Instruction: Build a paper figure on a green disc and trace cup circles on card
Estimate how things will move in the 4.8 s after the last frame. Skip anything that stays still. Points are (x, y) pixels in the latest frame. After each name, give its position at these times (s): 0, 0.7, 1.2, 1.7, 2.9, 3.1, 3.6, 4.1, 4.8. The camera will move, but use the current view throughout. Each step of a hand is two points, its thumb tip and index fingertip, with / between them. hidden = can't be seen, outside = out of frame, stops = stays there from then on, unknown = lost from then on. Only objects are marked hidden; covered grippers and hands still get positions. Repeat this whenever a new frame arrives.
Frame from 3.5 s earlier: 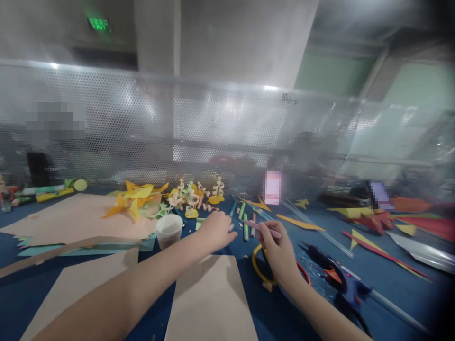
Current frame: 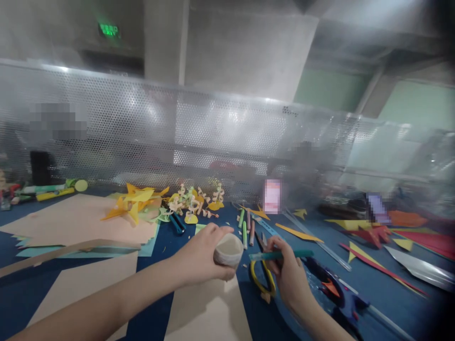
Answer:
paper cup: (228, 253) (227, 260) (227, 260) (227, 260) (224, 261) stops
teal marker: (283, 255) (268, 289) (309, 260) (296, 263) (218, 309) (211, 289) hidden hidden (235, 314)
translucent blue marker cap: (256, 257) (236, 296) (232, 256) (230, 235) hidden hidden hidden hidden hidden
left hand: (234, 276)/(237, 234) (244, 302)/(240, 308) (207, 239)/(205, 250) (226, 213)/(228, 224) (231, 281)/(237, 248) stops
right hand: (274, 239)/(271, 255) (242, 276)/(247, 294) (292, 237)/(300, 261) (282, 242)/(280, 263) (219, 297)/(216, 312) (218, 299)/(213, 311) (202, 295)/(200, 297) (202, 298)/(199, 295) (238, 312)/(236, 332)

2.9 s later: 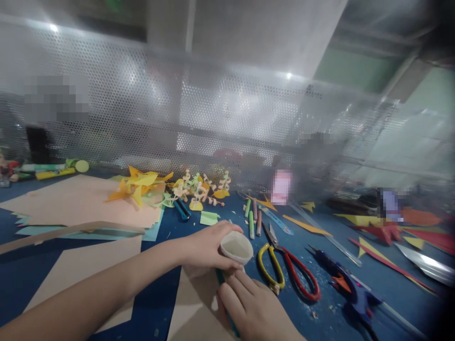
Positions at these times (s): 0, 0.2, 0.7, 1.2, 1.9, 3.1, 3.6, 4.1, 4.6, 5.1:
teal marker: (227, 301) (219, 279) hidden hidden (246, 307) (270, 280) (269, 288) (266, 308) (265, 226) hidden
right hand: (229, 290)/(224, 304) (227, 291)/(220, 302) (209, 284)/(206, 287) (208, 287)/(205, 284) (249, 306)/(246, 325) (259, 270)/(261, 277) (262, 282)/(262, 291) (265, 306)/(260, 318) (254, 218)/(256, 227) (220, 213)/(218, 217)

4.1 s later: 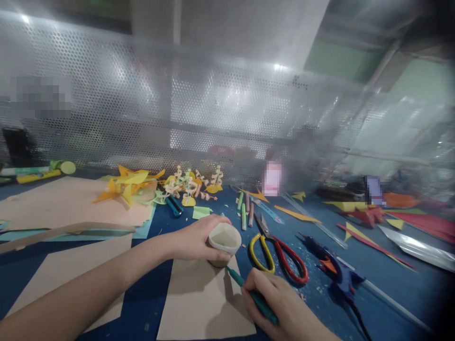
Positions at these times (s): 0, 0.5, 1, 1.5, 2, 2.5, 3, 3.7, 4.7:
teal marker: (253, 295) (254, 216) hidden hidden hidden hidden hidden hidden (264, 254)
left hand: (231, 262)/(237, 229) (229, 263)/(235, 231) (233, 265)/(234, 232) (231, 241)/(234, 230) (232, 244)/(232, 230) (231, 244)/(234, 228) (231, 245)/(232, 228) (231, 245)/(232, 229) (233, 242)/(233, 227)
right hand: (252, 293)/(247, 304) (243, 210)/(245, 218) (210, 207)/(209, 211) unknown

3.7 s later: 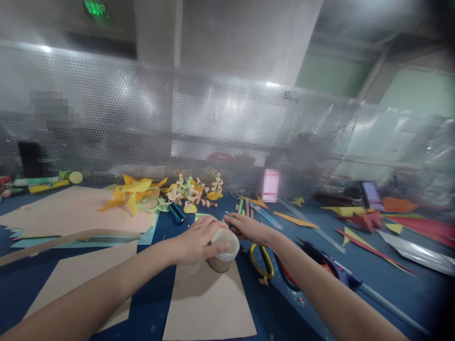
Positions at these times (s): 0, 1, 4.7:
paper cup: (223, 249) (225, 248) (191, 280)
teal marker: hidden (261, 257) (205, 336)
left hand: (231, 247)/(232, 234) (233, 245)/(233, 232) (197, 302)/(208, 261)
right hand: (222, 216)/(229, 224) (250, 250)/(258, 262) outside

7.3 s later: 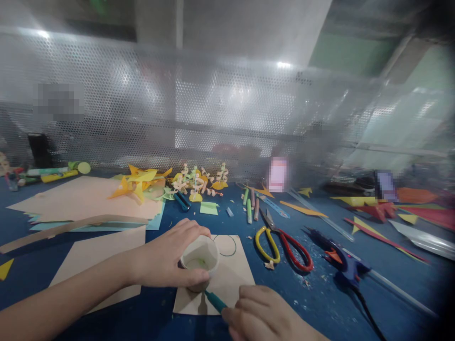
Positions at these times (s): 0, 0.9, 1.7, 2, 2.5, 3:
teal marker: (220, 305) hidden hidden hidden hidden (212, 231)
left hand: (207, 280)/(214, 242) (206, 283)/(210, 250) (205, 282)/(210, 250) (205, 282)/(210, 249) (206, 281)/(212, 248) (206, 281)/(208, 251)
right hand: (234, 321)/(223, 327) (186, 220)/(189, 227) unknown

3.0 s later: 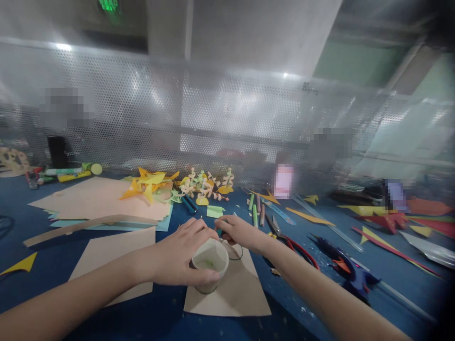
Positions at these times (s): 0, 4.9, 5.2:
paper cup: (209, 263) (251, 264) (251, 264)
teal marker: (220, 233) (263, 303) (281, 293)
left hand: (218, 279)/(219, 252) (265, 283)/(257, 252) (266, 283)/(259, 252)
right hand: (213, 222)/(218, 232) (285, 310)/(271, 315) (284, 270)/(279, 292)

